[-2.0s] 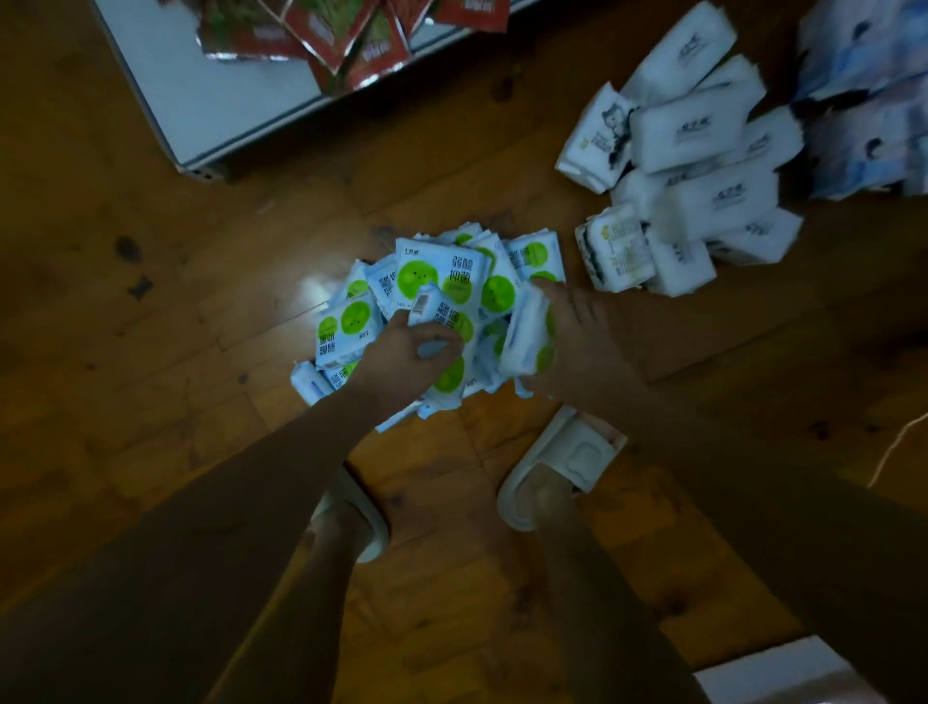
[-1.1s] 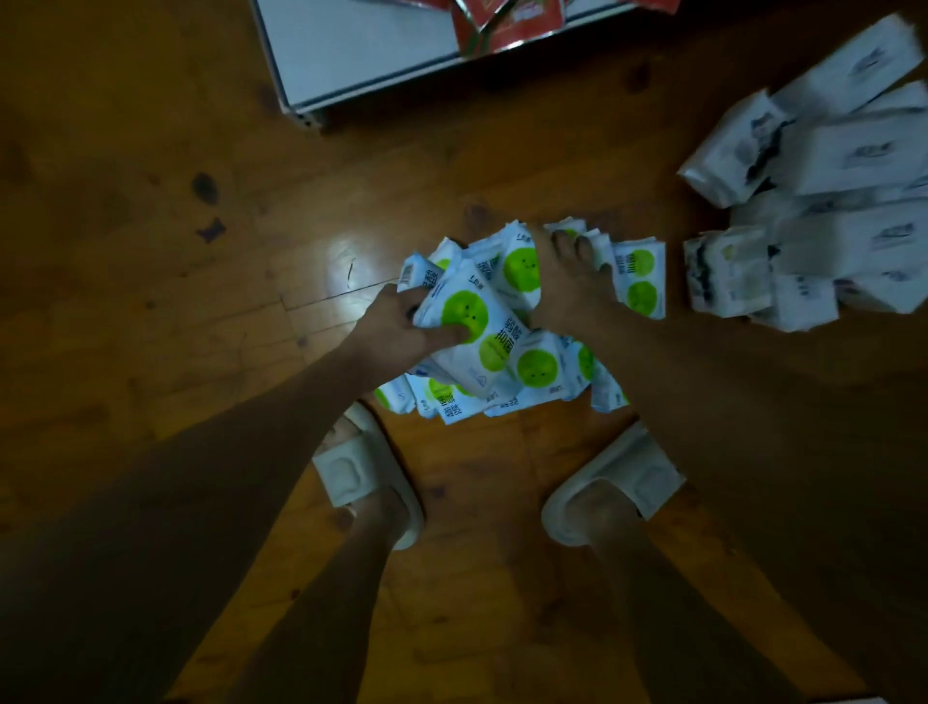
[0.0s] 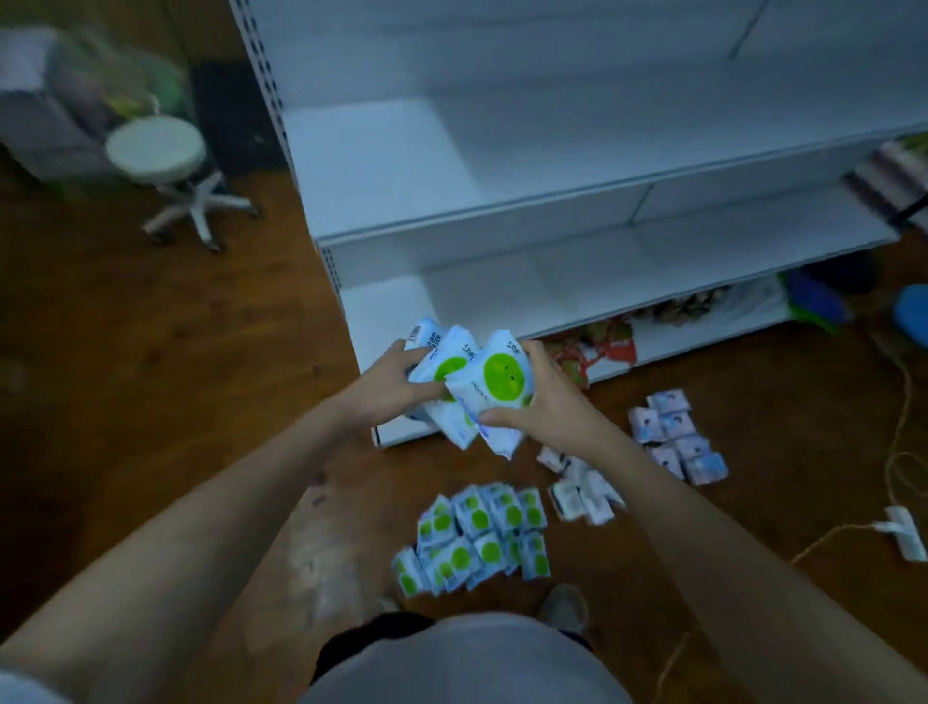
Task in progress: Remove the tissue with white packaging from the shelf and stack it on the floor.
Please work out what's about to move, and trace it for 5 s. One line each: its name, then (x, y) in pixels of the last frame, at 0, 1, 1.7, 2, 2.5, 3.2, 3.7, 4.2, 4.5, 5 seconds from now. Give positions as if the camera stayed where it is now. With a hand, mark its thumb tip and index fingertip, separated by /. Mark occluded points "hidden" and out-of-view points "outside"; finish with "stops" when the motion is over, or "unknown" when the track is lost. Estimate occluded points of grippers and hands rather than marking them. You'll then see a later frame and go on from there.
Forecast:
pale blue tissue pack with green circles: (423, 341) (443, 102) (338, 70) (327, 82) (327, 77) (306, 66) stops
pale blue tissue pack with green circles: (448, 377) (490, 140) (412, 61) (395, 65) (401, 88) (391, 100) (400, 54) stops
pale blue tissue pack with green circles: (494, 385) (541, 205) (461, 80) (442, 72) (448, 94) (434, 105) (482, 61) (466, 60) (471, 53) (471, 53)
left hand: (452, 383)/(456, 369) (509, 165)/(502, 133) (327, 63)/outside (305, 55)/(317, 21) (292, 46)/(301, 20) (390, 75)/(396, 53) (372, 15)/(369, 9) (368, 24)/outside (416, 11)/(401, 5) (513, 163)/(493, 173)
right hand: (478, 418)/(503, 352) (567, 239)/(541, 153) (457, 91)/(461, 49) (440, 81)/(439, 41) (448, 102)/(447, 61) (441, 111)/(441, 70) (479, 65)/(486, 17) (480, 41)/(471, 3) (489, 18)/(497, 34) (558, 171)/(598, 188)

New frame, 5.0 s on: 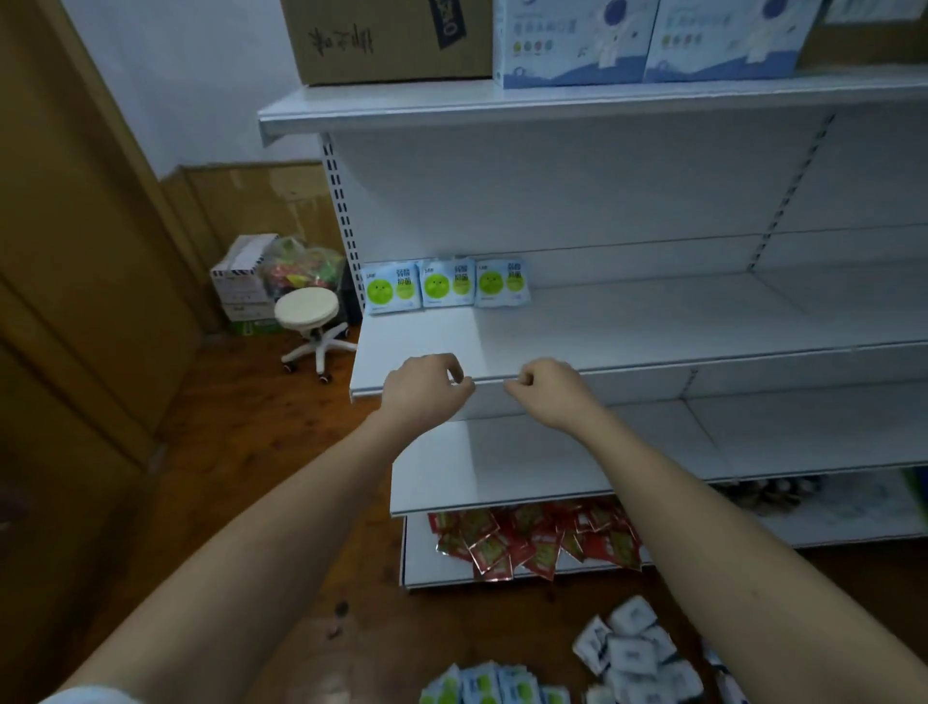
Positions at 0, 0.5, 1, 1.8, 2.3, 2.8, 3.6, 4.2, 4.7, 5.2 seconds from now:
pale blue tissue pack with green circles: hidden outside outside outside outside outside (576, 638) (549, 448) (574, 362) (572, 289)
pale blue tissue pack with green circles: hidden (522, 702) (522, 702) (522, 702) (530, 699) (521, 703) (484, 644) (431, 432) (457, 364) (427, 310)
left hand: (471, 377)/(461, 381) (425, 574)/(421, 579) outside outside (529, 703)/(511, 696) (525, 703)/(501, 689) (485, 651)/(474, 621) (436, 432)/(432, 395) (463, 365)/(456, 324) (435, 313)/(434, 283)
right hand: (509, 384)/(533, 400) (454, 602)/(472, 617) (538, 697)/(549, 697) outside outside/(553, 697) outside/(555, 703) (584, 637)/(579, 607) (553, 440)/(564, 431) (580, 362)/(584, 347) (566, 274)/(567, 260)

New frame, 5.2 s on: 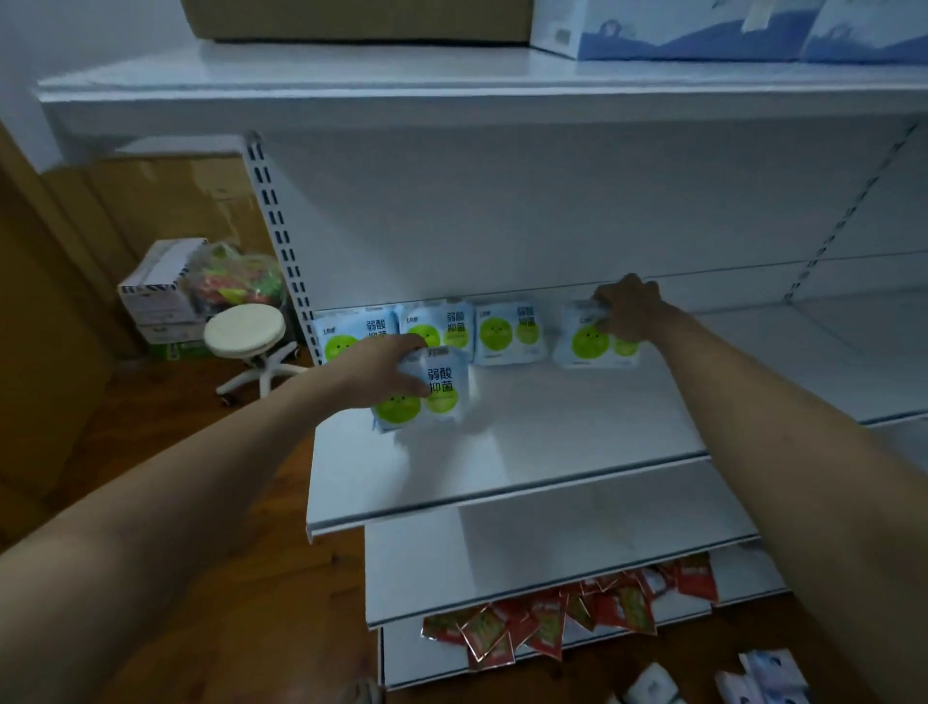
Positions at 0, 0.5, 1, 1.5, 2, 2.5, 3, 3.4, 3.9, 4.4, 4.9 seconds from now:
pale blue tissue pack with green circles: (600, 337) (574, 323) stops
pale blue tissue pack with green circles: (420, 389) (401, 387) (370, 364) (381, 361) (379, 358) (361, 361) stops
left hand: (431, 389)/(424, 340) (402, 387)/(401, 353) (345, 355)/(352, 331) (380, 371)/(384, 318) (386, 369)/(386, 313) (436, 444)/(421, 440) (471, 677)/(457, 677) outside outside outside outside
right hand: (598, 321)/(594, 299) (548, 306)/(549, 295) (381, 367)/(399, 341) (508, 367)/(496, 306) (513, 352)/(505, 302) (506, 413)/(534, 436) (501, 683)/outside outside outside outside outside

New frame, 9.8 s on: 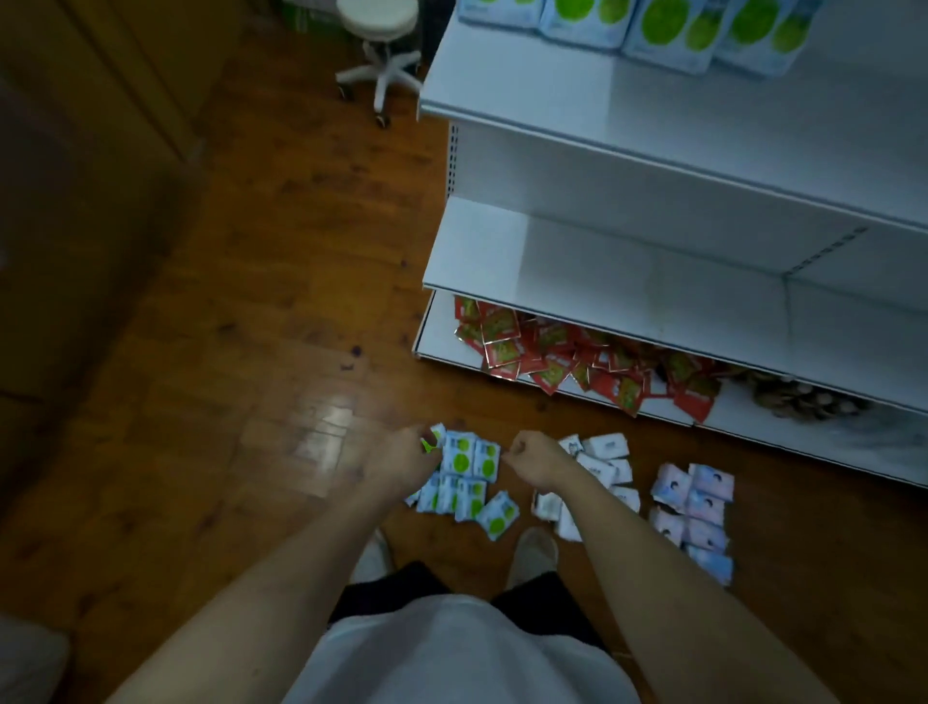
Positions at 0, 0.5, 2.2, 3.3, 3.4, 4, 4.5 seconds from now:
pale blue tissue pack with green circles: (487, 460) (487, 460) (505, 459) (622, 274) (658, 240) (804, 95) (782, 40)
pale blue tissue pack with green circles: (497, 514) (497, 514) (481, 496) (476, 261) (492, 208) (612, 87) (629, 42)
left hand: (439, 448)/(433, 443) (495, 538)/(490, 535) (484, 503)/(468, 496) (464, 274)/(460, 243) (478, 217)/(480, 182) (599, 91)/(602, 40) (623, 36)/outside
right hand: (504, 453)/(515, 462) (551, 511)/(555, 515) (504, 466)/(514, 442) (618, 296)/(638, 267) (652, 270)/(678, 240) (798, 118)/(818, 97) (794, 23)/(805, 3)

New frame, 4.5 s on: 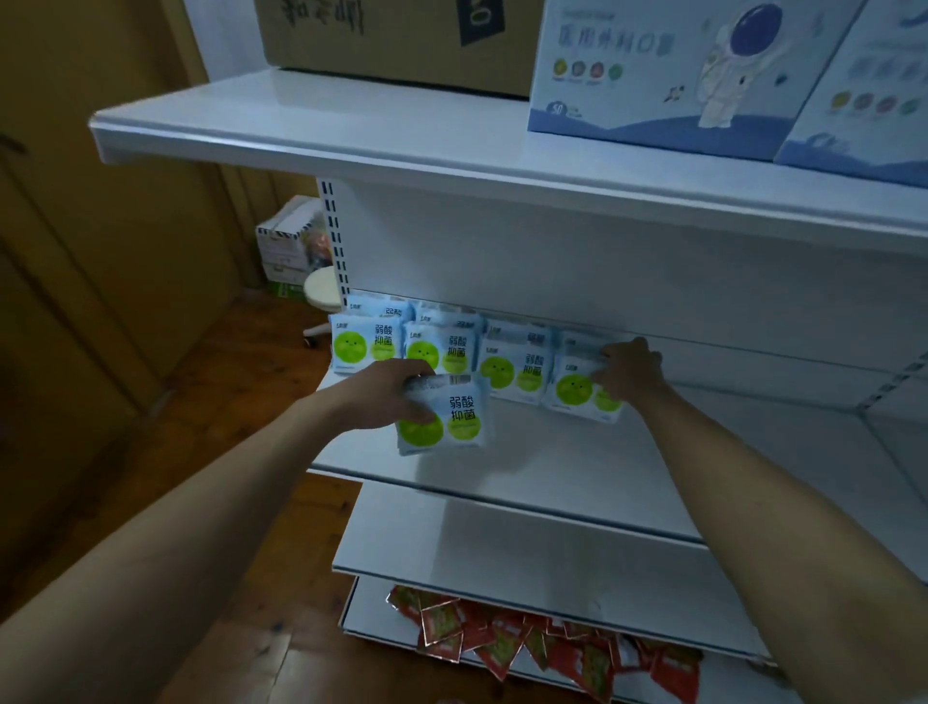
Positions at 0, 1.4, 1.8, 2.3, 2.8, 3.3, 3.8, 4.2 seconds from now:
pale blue tissue pack with green circles: (442, 414) (358, 361) (350, 357) (350, 357) hidden hidden hidden hidden
left hand: (432, 415)/(433, 376) (344, 366)/(341, 347) (310, 388)/(304, 364) (196, 632)/(189, 616) outside outside outside outside
right hand: (596, 369)/(605, 349) (378, 355)/(389, 339) (366, 356)/(377, 350) (239, 640)/(254, 668) outside outside outside outside

